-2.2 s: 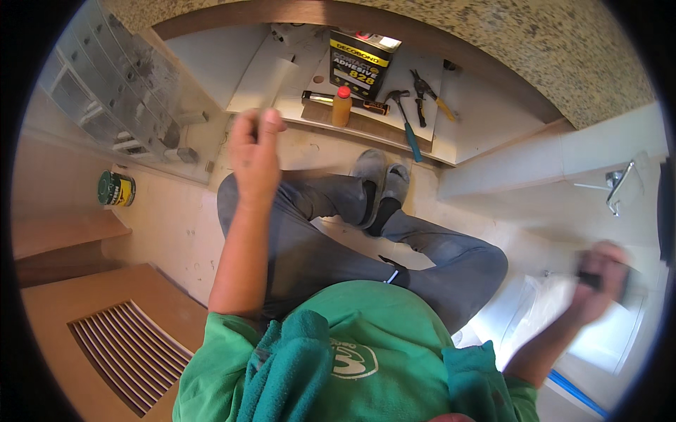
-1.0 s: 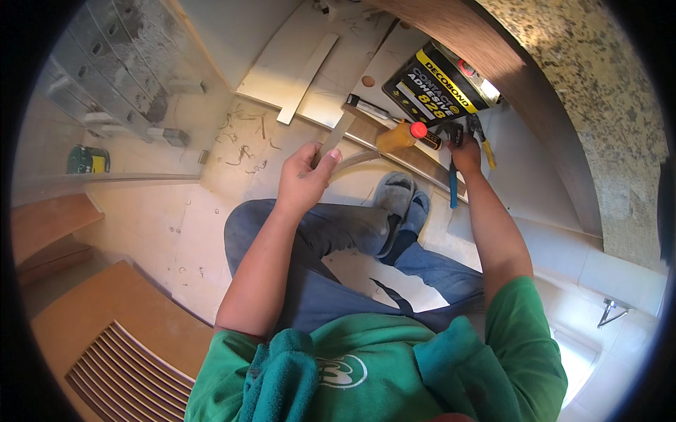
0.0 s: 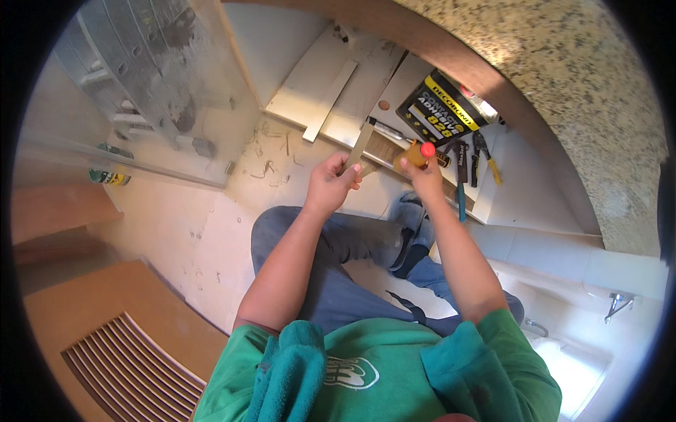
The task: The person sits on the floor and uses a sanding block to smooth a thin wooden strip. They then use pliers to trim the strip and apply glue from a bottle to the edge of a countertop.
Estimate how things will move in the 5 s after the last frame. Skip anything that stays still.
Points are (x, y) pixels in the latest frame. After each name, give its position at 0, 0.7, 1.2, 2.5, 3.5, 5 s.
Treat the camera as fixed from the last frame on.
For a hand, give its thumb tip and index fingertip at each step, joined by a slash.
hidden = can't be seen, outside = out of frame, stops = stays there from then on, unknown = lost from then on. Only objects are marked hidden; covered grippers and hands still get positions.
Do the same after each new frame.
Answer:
thin wooden veneer strip: (358, 147) (418, 184) (499, 265) (526, 288) (599, 219) hidden
amber glue bottle with red cap: (413, 157) (477, 314) (568, 343) (563, 319) (610, 360) hidden
left hand: (358, 166)/(359, 165) (410, 208)/(414, 198) (491, 295)/(493, 273) (514, 313)/(515, 299) (573, 246)/(594, 212) unknown
right hand: (401, 161)/(416, 149) (455, 312)/(459, 272) (560, 314)/(557, 289) (553, 299)/(549, 269) (596, 347)/(613, 307) unknown

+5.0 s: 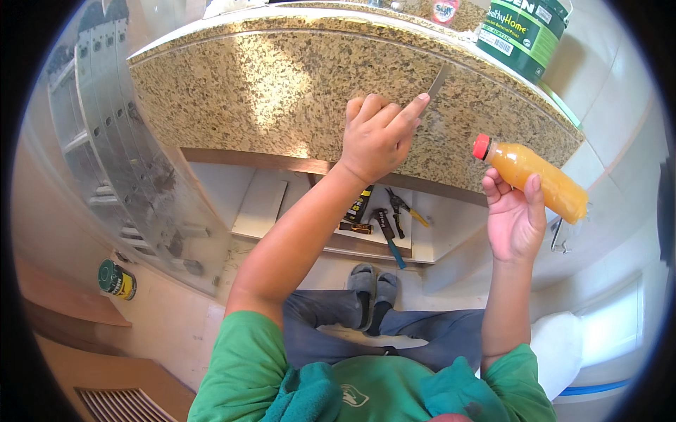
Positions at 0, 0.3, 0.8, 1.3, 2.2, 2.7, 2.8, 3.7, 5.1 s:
amber glue bottle with red cap: (532, 177) (533, 142) (520, 113) (519, 98) (519, 98) (527, 101) (527, 101) (512, 114) (498, 112)
right hand: (542, 174)/(519, 152) (550, 145)/(519, 121) (540, 113)/(513, 93) (536, 93)/(508, 82) (534, 89)/(512, 86) (539, 89)/(520, 87) (539, 88)/(521, 87) (481, 102)/(507, 76) (449, 102)/(471, 75)

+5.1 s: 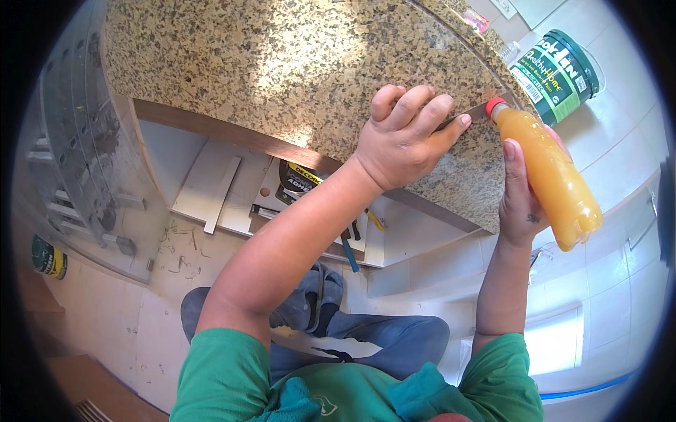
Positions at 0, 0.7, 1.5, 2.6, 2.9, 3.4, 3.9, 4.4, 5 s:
thin wooden veneer strip: (476, 112) (484, 107) (482, 108) (482, 107) (481, 108) (476, 111) (473, 113) (448, 129) (439, 132)
amber glue bottle with red cap: (546, 172) (577, 174) (558, 167) (559, 163) (558, 165) (549, 165) (544, 168) (538, 173) (502, 188)
left hand: (437, 135)/(465, 123) (441, 133)/(463, 124) (440, 133)/(465, 125) (440, 134)/(465, 125) (444, 134)/(462, 126) (447, 132)/(460, 126) (448, 133)/(459, 127) (395, 152)/(420, 148) (393, 151)/(418, 148)
right hand: (505, 142)/(530, 125) (591, 181)/(573, 152) (525, 137)/(556, 125) (513, 133)/(545, 116) (514, 134)/(547, 119) (505, 132)/(537, 117) (502, 138)/(534, 120) (492, 142)/(528, 124) (450, 160)/(492, 131)

